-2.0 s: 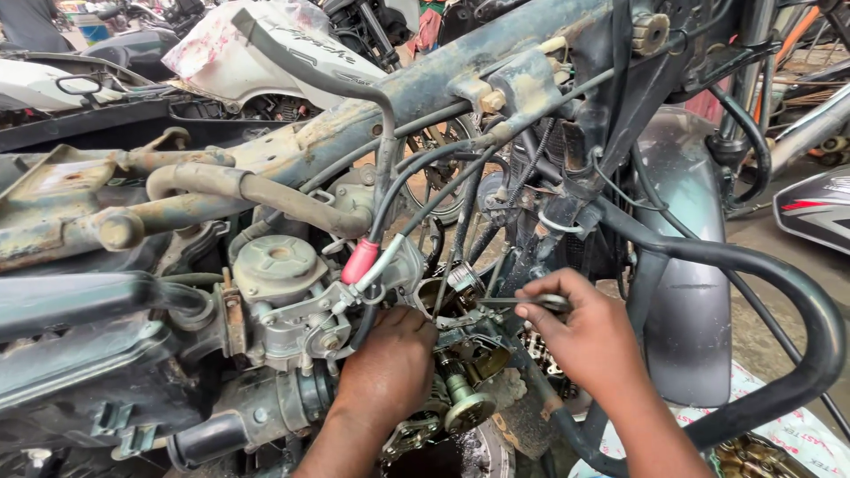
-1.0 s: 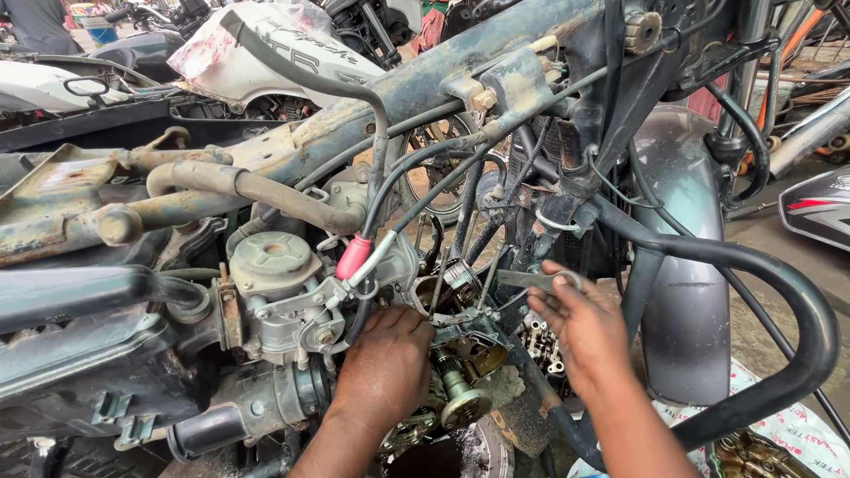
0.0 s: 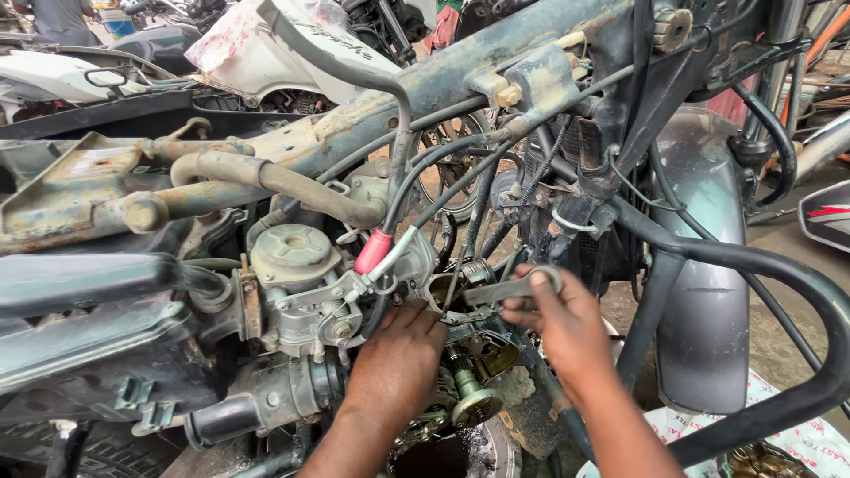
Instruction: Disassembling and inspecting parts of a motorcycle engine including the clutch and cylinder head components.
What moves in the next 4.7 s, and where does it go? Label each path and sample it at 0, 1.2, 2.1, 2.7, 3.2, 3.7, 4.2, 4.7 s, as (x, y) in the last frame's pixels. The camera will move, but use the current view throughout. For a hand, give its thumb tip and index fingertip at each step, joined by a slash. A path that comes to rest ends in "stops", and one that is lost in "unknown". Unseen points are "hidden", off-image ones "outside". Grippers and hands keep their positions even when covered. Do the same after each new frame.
flat metal scraper with ring end: (513, 288) (452, 309) (484, 294) (480, 311) (512, 303) (515, 314) (481, 344) (459, 350)
left hand: (422, 365)/(434, 336) (427, 361)/(439, 336) (422, 360)/(435, 336) (400, 355)/(413, 331) (401, 359)/(413, 338) (399, 368)/(416, 333) (446, 475)/(439, 421) (411, 456)/(368, 369)
right hand: (542, 274)/(522, 272) (463, 322)/(460, 300) (492, 286)/(492, 273) (490, 300)/(493, 294) (517, 298)/(521, 291) (526, 313)/(531, 303) (492, 342)/(503, 337) (476, 350)/(485, 348)

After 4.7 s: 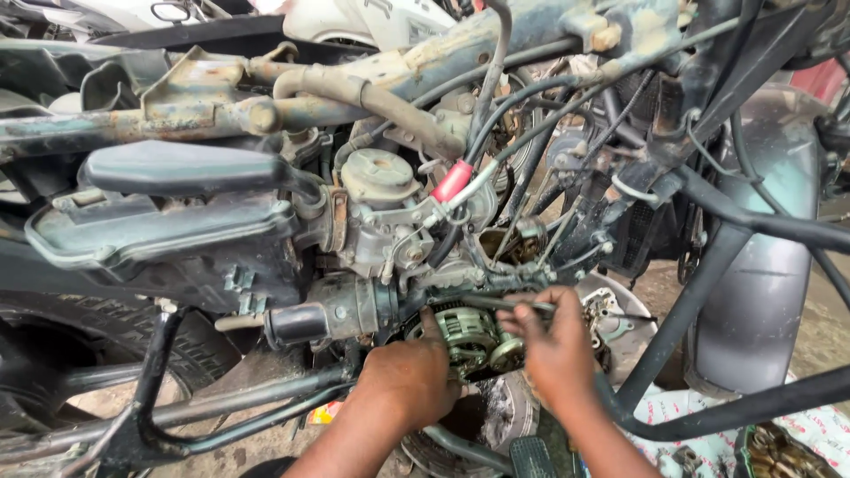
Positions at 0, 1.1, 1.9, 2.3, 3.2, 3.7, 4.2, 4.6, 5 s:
flat metal scraper with ring end: (506, 304) (525, 303) (559, 298) (578, 302) (578, 312) (547, 306) (563, 309) (545, 313) (527, 304)
left hand: (453, 392)/(418, 310) (447, 397)/(413, 320) (438, 386)/(412, 347) (462, 368)/(440, 330) (502, 399)/(491, 327) (494, 399)/(480, 312) (516, 378)/(505, 308) (517, 367)/(493, 297) (504, 364)/(479, 296)
right hand: (523, 306)/(532, 305) (535, 302)/(544, 295) (574, 298)/(588, 295) (594, 303)/(607, 301) (593, 316)/(607, 313) (571, 312)/(578, 313) (579, 315)/(587, 316) (567, 315)/(575, 314) (549, 309)/(561, 304)

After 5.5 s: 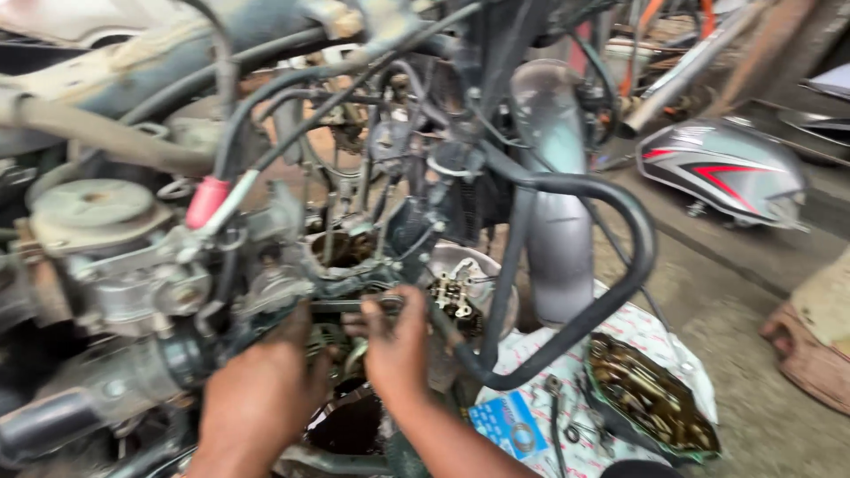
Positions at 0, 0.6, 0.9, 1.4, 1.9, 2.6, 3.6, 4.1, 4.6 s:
flat metal scraper with ring end: (356, 307) (332, 327) (328, 326) (334, 322) (318, 326) (361, 301) (370, 302) (391, 289) (412, 291)
left hand: (326, 359)/(299, 304) (316, 374)/(295, 301) (320, 378)/(272, 304) (306, 402)/(247, 332) (301, 418)/(236, 352) (295, 417)/(238, 348) (295, 428)/(237, 349) (300, 434)/(237, 351) (295, 425)/(238, 350)
right hand: (368, 304)/(385, 294) (324, 338)/(320, 313) (325, 332)/(321, 313) (331, 335)/(325, 312) (313, 335)/(310, 316) (354, 313)/(353, 299) (363, 314)/(365, 297) (381, 301)/(384, 286) (401, 299)/(407, 286)

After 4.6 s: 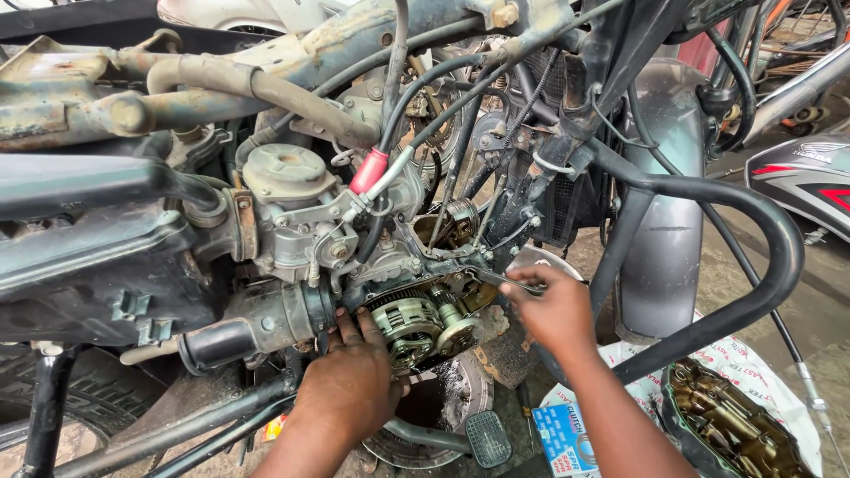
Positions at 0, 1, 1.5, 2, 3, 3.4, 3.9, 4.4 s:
flat metal scraper with ring end: (510, 283) (522, 318) (530, 321) (525, 306) (528, 311) (526, 310) (537, 281) (527, 301)
right hand: (499, 289)/(505, 278) (522, 316)/(519, 331) (510, 337)/(512, 330) (521, 304)/(523, 319) (519, 314)/(520, 323) (523, 305)/(525, 317) (536, 285)/(534, 288) (525, 302)/(523, 308)

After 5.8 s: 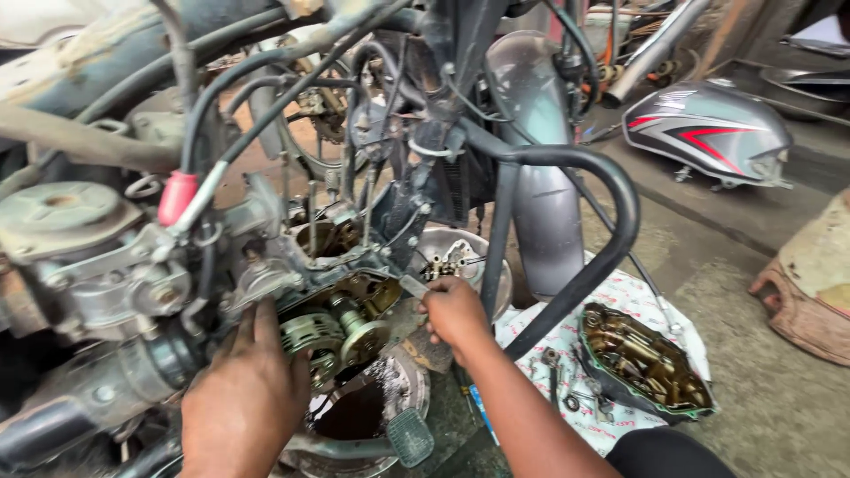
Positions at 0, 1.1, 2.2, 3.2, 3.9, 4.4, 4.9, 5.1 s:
flat metal scraper with ring end: (425, 295) (343, 291) (245, 364) (234, 409) (242, 390) (249, 376) (337, 329) (335, 337)
left hand: (303, 353)/(260, 294) (297, 382)/(244, 315) (234, 444)/(211, 404) (309, 431)/(243, 431) (282, 442)/(278, 429) (289, 436)/(263, 424) (309, 441)/(230, 403) (291, 450)/(252, 403)
right hand: (426, 296)/(421, 293) (334, 302)/(342, 287) (221, 377)/(224, 358) (220, 407)/(223, 392) (223, 430)/(216, 421) (224, 385)/(222, 371) (335, 336)/(341, 315) (328, 348)/(334, 325)

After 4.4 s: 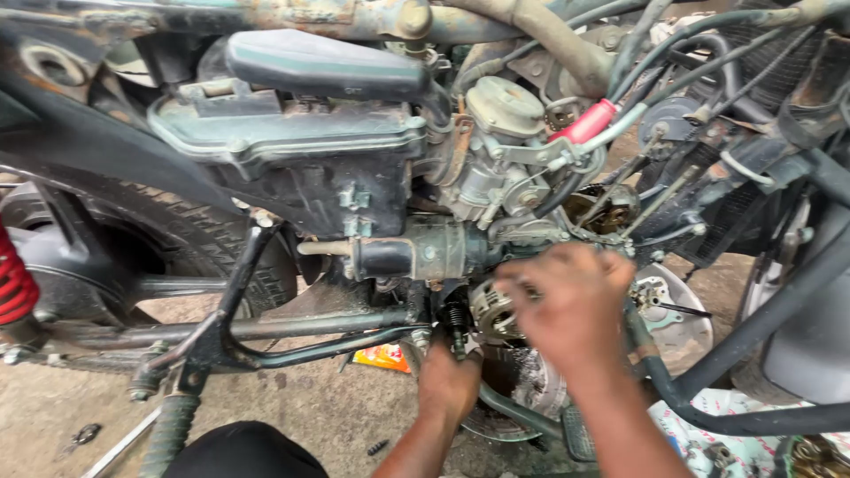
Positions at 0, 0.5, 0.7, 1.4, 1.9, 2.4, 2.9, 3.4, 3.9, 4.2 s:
flat metal scraper with ring end: (522, 292) (607, 296) (597, 302) (572, 295) (568, 298) (652, 287) (613, 300) (629, 274) (601, 273) (581, 274)
left hand: (474, 354)/(450, 332) (515, 370)/(469, 303) (503, 367)/(485, 313) (516, 312)/(524, 276) (509, 320)/(523, 276) (519, 300)/(529, 283) (518, 299)/(529, 285) (518, 298)/(522, 271) (524, 318)/(514, 259) (529, 313)/(503, 248)
right hand: (499, 288)/(503, 276) (605, 301)/(613, 286) (589, 308)/(598, 291) (582, 283)/(592, 266) (569, 304)/(574, 287) (655, 283)/(665, 263) (624, 293)/(631, 276) (637, 278)/(650, 262) (610, 282)/(619, 275) (595, 280)/(608, 277)

